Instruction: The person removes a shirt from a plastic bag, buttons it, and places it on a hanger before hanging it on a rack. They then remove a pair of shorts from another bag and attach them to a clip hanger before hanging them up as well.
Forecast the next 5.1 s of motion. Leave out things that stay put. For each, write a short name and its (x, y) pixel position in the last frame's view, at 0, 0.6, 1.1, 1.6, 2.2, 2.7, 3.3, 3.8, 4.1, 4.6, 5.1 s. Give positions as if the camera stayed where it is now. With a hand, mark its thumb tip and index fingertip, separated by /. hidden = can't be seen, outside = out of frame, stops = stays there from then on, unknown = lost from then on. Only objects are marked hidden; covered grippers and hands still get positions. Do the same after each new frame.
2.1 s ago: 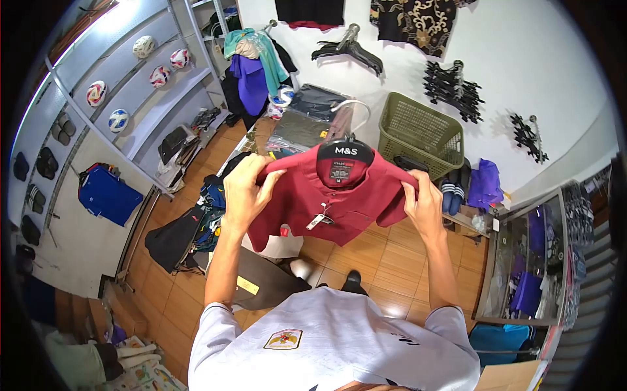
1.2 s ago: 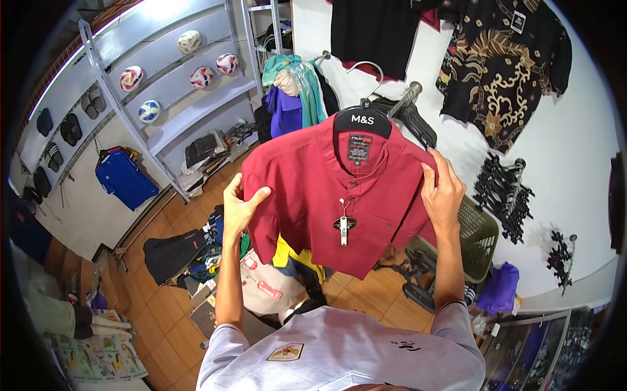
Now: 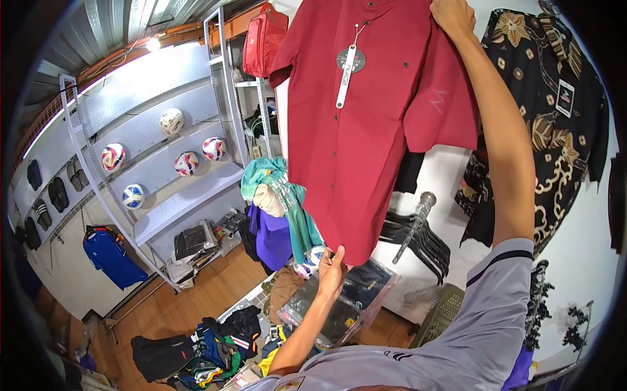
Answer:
red shirt on black hanger: (364, 112) (364, 98) (363, 96) (365, 138) stops
left hand: (341, 246)/(341, 243) (362, 216)/(361, 214) (383, 320)/(380, 324) (368, 351)/(369, 353) outside outside unknown
right hand: outside outside (398, 1)/outside (302, 72)/(299, 54) outside outside outside unknown

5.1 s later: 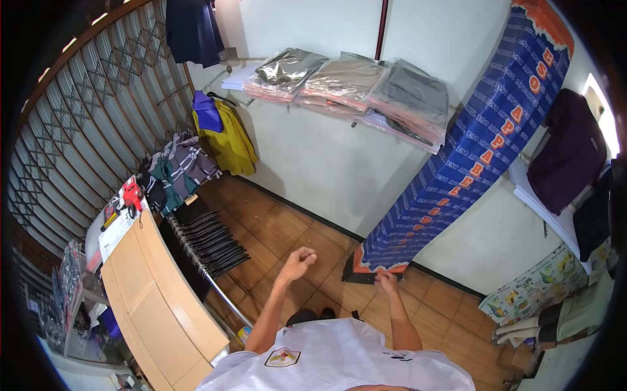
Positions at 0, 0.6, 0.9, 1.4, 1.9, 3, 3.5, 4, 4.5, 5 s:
olive green shorts: (288, 69) (288, 69) (288, 69) (293, 66) (290, 67) (264, 224) (223, 355) (194, 368) (165, 339) (151, 324)
clear plastic bag: (285, 73) (285, 73) (285, 73) (291, 70) (289, 70) (269, 230) (229, 357) (202, 371) (170, 343) (154, 327)
left hand: (315, 256)/(315, 254) (312, 109)/(309, 104) (288, 64)/(283, 60) (270, 65)/(262, 64) (268, 55)/(264, 57) (236, 243)/(233, 248) (206, 385)/(206, 388) outside (171, 370)/(154, 363) (155, 351)/(140, 344)
right hand: (378, 274)/(376, 273) (352, 112)/(351, 109) (314, 72)/(314, 72) (299, 66)/(311, 69) (304, 65)/(313, 64) (296, 226)/(279, 210) (245, 349)/(225, 337) (211, 368)/(203, 348) (184, 342)/(180, 323) (163, 328)/(171, 315)

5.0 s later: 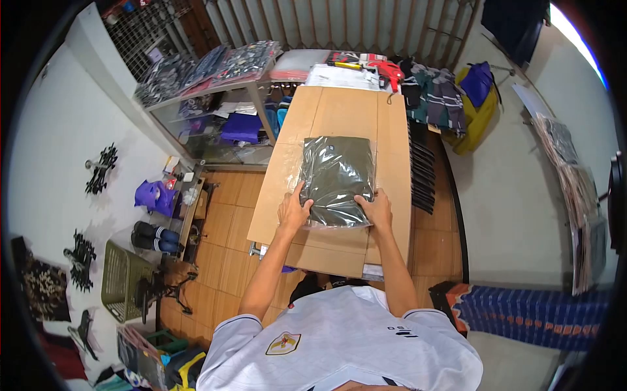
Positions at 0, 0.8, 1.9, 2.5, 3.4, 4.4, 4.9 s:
clear plastic bag: (335, 184) (325, 193) (326, 199) (326, 199) (327, 197) (321, 195) (314, 201)
left hand: (311, 202)/(302, 181) (285, 219)/(278, 202) (344, 242)/(349, 236) (355, 243)/(355, 239) (341, 242)/(346, 234) (301, 213)/(299, 201) (294, 174)/(293, 162)
right hand: (357, 198)/(374, 195) (357, 243)/(354, 244) (357, 244)/(355, 244) (361, 244)/(355, 245) (350, 245)/(349, 250) (325, 246)/(327, 251) (325, 248)/(327, 252)

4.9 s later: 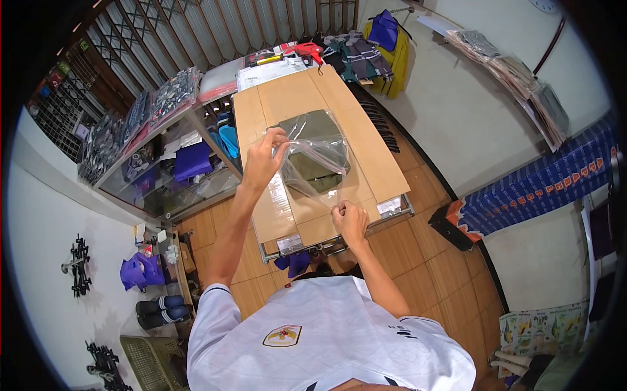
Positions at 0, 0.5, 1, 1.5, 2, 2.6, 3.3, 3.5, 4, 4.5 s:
olive green shorts: (312, 152) (312, 152) (314, 149) (321, 161) (326, 174) (323, 175) (322, 176) (328, 173) stops
clear plastic bag: (312, 164) (315, 164) (316, 160) (316, 165) (312, 170) (309, 161) (250, 78) (175, 112) (152, 268) (142, 248)
left hand: (287, 143)/(283, 132) (305, 174)/(299, 159) (290, 137)/(273, 127) (289, 132)/(275, 135) (268, 133)/(254, 128) (260, 112)/(261, 116) (189, 50)/(195, 50) (123, 126)/(131, 126) (102, 269)/(108, 268) (108, 240)/(112, 240)
right hand: (337, 207)/(340, 210) (332, 207)/(333, 199) (323, 193)/(319, 184) (333, 209)/(330, 201) (337, 221)/(337, 211) (323, 214)/(322, 193) (320, 210)/(324, 186) (295, 194)/(304, 175) (183, 248)/(185, 243) (173, 208)/(174, 209)

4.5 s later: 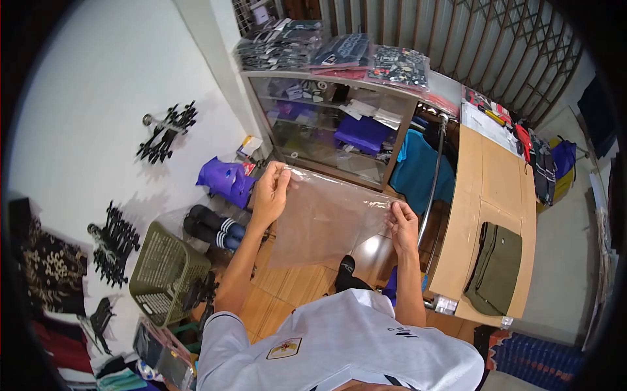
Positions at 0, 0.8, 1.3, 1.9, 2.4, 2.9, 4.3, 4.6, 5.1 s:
clear plastic bag: (328, 215) (414, 155) (451, 123) (457, 96) (438, 95) (436, 95) (442, 85) stops
left hand: (287, 169)/(291, 173) (386, 96)/(387, 99) (430, 67)/(431, 71) (443, 45)/(443, 49) (432, 56)/(432, 59) (436, 64)/(431, 57) (442, 97)/(446, 92) (428, 84)/(437, 87) (361, 151)/(362, 148)
right hand: (396, 205)/(392, 204) (471, 136)/(466, 137) (493, 106)/(491, 108) (493, 76)/(495, 78) (430, 84)/(445, 76) (431, 86)/(444, 83) (440, 99)/(448, 98) (419, 136)/(422, 137) (387, 233)/(385, 233)

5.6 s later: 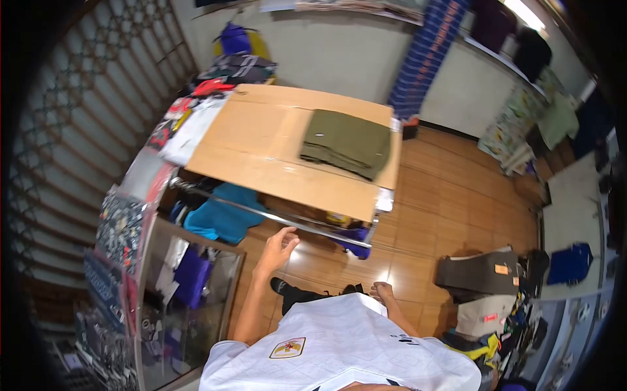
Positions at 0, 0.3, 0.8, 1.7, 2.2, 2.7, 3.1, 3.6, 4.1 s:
olive green shorts: (346, 143) (346, 143) (346, 143) (339, 146) (341, 148) (332, 153) (317, 146) (304, 148) (303, 141)
left hand: (299, 242)/(296, 229) (384, 223)/(382, 211) (394, 161)/(385, 149) (388, 134)/(379, 143) (388, 126)/(380, 131) (374, 137)/(360, 149) (335, 147)/(321, 149) (309, 146)/(286, 146) (300, 139)/(292, 142)
right hand: (377, 284)/(373, 284) (420, 297)/(418, 297) (440, 244)/(438, 244) (398, 114)/(394, 112) (347, 110)/(339, 106) (337, 124)/(324, 119) (350, 130)/(336, 114) unknown

